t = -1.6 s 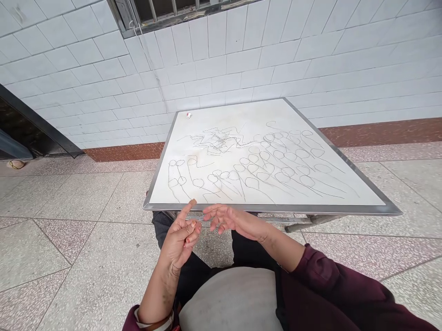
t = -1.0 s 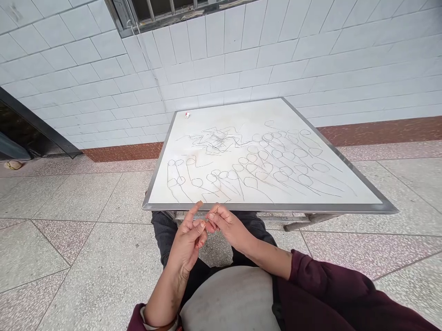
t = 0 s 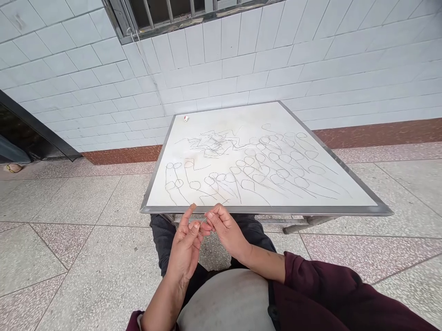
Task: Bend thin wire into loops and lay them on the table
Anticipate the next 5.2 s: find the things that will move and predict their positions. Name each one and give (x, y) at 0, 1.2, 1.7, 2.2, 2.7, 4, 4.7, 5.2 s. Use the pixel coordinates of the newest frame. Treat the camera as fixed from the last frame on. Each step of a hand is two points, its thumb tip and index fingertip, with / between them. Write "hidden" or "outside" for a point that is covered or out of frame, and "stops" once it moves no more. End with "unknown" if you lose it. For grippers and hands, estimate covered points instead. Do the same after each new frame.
thin metal wire: (204, 222) (184, 261) (183, 250) (190, 266) (190, 274) (205, 225) (202, 228) (203, 220)
left hand: (199, 223)/(195, 205) (192, 247)/(202, 220) (188, 238)/(188, 213) (194, 256)/(199, 227) (195, 266)/(200, 232) (200, 226)/(186, 207) (197, 218)/(188, 207) (199, 218)/(192, 205)
right hand: (209, 212)/(210, 219) (210, 235)/(205, 241) (207, 235)/(202, 236) (206, 253)/(199, 261) (212, 252)/(207, 260) (215, 234)/(209, 231) (206, 236)/(202, 234) (207, 214)/(207, 221)

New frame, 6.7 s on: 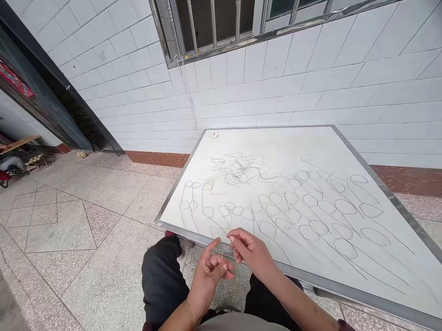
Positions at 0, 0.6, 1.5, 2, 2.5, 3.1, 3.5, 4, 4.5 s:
thin metal wire: (227, 242) (193, 208) (177, 196) (175, 201) stops
thin metal wire: (222, 193) (222, 193) (222, 193) (222, 193) (221, 189) (193, 238) (191, 245) (199, 244) (202, 250)
left hand: (227, 261)/(220, 239) (170, 251)/(168, 240) (167, 256)/(167, 248) (168, 255)/(167, 246) (167, 254)/(167, 247) (180, 230)/(179, 214) (183, 241)/(177, 222) (180, 246)/(174, 227) (199, 259)/(194, 241)
right hand: (230, 237)/(227, 240) (197, 204)/(198, 206) (180, 191)/(183, 189) (216, 193)/(214, 192) (218, 189)/(220, 186) (201, 241)/(198, 243) (203, 254)/(193, 252) (216, 242)/(211, 241) (203, 246)/(202, 242)

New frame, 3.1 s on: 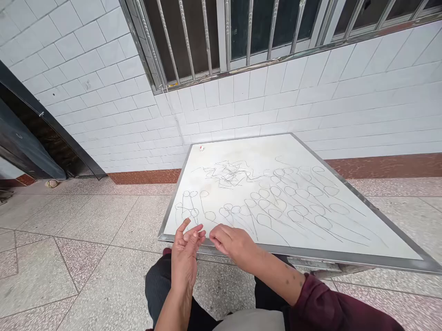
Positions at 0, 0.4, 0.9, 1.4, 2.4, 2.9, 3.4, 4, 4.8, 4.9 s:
thin metal wire: (207, 237) (206, 244) (214, 241) (217, 246) (217, 253) (211, 248) (209, 247) (207, 259) (211, 266) (211, 265)
left hand: (195, 230)/(189, 218) (199, 241)/(189, 226) (198, 246)/(186, 232) (216, 256)/(207, 241) (214, 263)/(211, 242) (211, 258)/(206, 239) (210, 261)/(205, 239) (203, 256)/(189, 235) (208, 269)/(204, 250) (207, 269)/(204, 252)
right hand: (215, 238)/(212, 241) (219, 251)/(209, 251) (229, 235)/(223, 237) (219, 241)/(216, 239) (228, 250)/(224, 253) (220, 266)/(214, 247) (213, 263)/(211, 238) (212, 266)/(210, 266) stops

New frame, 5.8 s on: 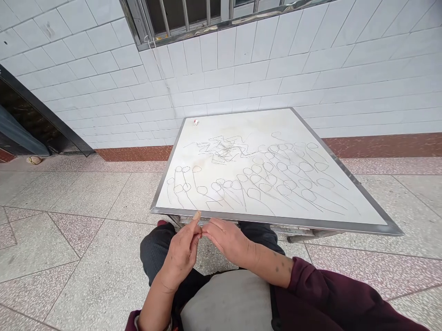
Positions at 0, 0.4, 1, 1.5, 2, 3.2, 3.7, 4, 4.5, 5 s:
thin metal wire: (201, 233) (202, 235) hidden hidden hidden (202, 229) (204, 228) (201, 231) (200, 238) (205, 241)
left hand: (198, 238)/(198, 214) (202, 239)/(201, 215) (198, 239)/(204, 220) (196, 241)/(207, 223) (189, 235)/(199, 217) (195, 232)/(172, 210) (197, 231)/(183, 211) (195, 231)/(182, 211) (196, 241)/(183, 216) (198, 244)/(188, 221)
right hand: (206, 233)/(205, 238) (205, 234)/(205, 238) (210, 231)/(206, 236) (211, 233)/(210, 240) (207, 232)/(208, 231) (209, 226)/(209, 228) (204, 232)/(205, 232) (202, 234)/(204, 234) stops

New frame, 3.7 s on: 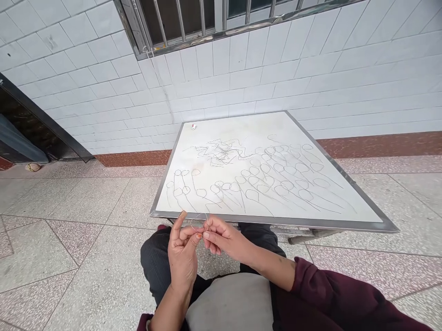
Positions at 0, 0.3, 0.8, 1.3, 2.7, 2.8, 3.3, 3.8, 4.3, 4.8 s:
thin metal wire: (204, 230) (201, 232) (200, 239) (204, 242) (196, 239) (195, 239) (196, 237) (198, 241) (197, 238) (193, 238)
left hand: (197, 232)/(183, 213) (195, 233)/(182, 213) (196, 243)/(183, 218) (198, 245)/(187, 223) (199, 246)/(188, 222) (198, 247)/(188, 223) (189, 245)/(176, 223) (193, 244)/(181, 226) (190, 240)/(176, 223) (187, 240)/(173, 224)
right hand: (203, 233)/(205, 234) (202, 235)/(204, 235) (204, 239)/(202, 240) (202, 237)/(202, 238) (198, 230)/(191, 238) (197, 229)/(190, 237) (196, 226)/(193, 228) (197, 232)/(197, 236) (198, 231)/(196, 232) (194, 236)/(194, 232)

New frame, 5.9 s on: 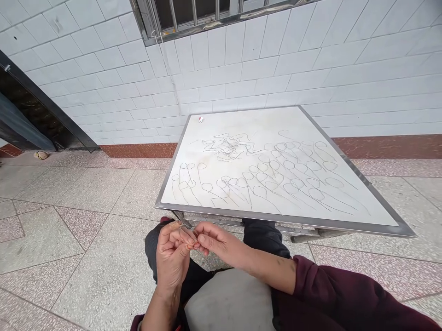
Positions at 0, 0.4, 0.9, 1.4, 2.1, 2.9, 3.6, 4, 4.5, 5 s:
thin metal wire: (191, 234) (193, 225) (201, 223) (202, 221) (207, 223) (206, 222) (200, 223) (198, 229) (198, 223) (197, 216)
left hand: (190, 244)/(178, 224) (192, 231)/(182, 214) (195, 224)/(184, 211) (199, 229)/(192, 214) (206, 227)/(197, 210) (209, 230)/(202, 215) (197, 224)/(187, 211) (189, 224)/(179, 211) (193, 226)/(178, 205) (197, 221)/(189, 206)
right hand: (200, 237)/(196, 242) (202, 226)/(204, 227) (206, 218)/(206, 220) (208, 216)/(207, 219) (211, 216)/(208, 219) (210, 219)/(208, 219) (207, 234)/(206, 240) (209, 243)/(208, 249) (201, 218)/(200, 215) (200, 215)/(200, 214)

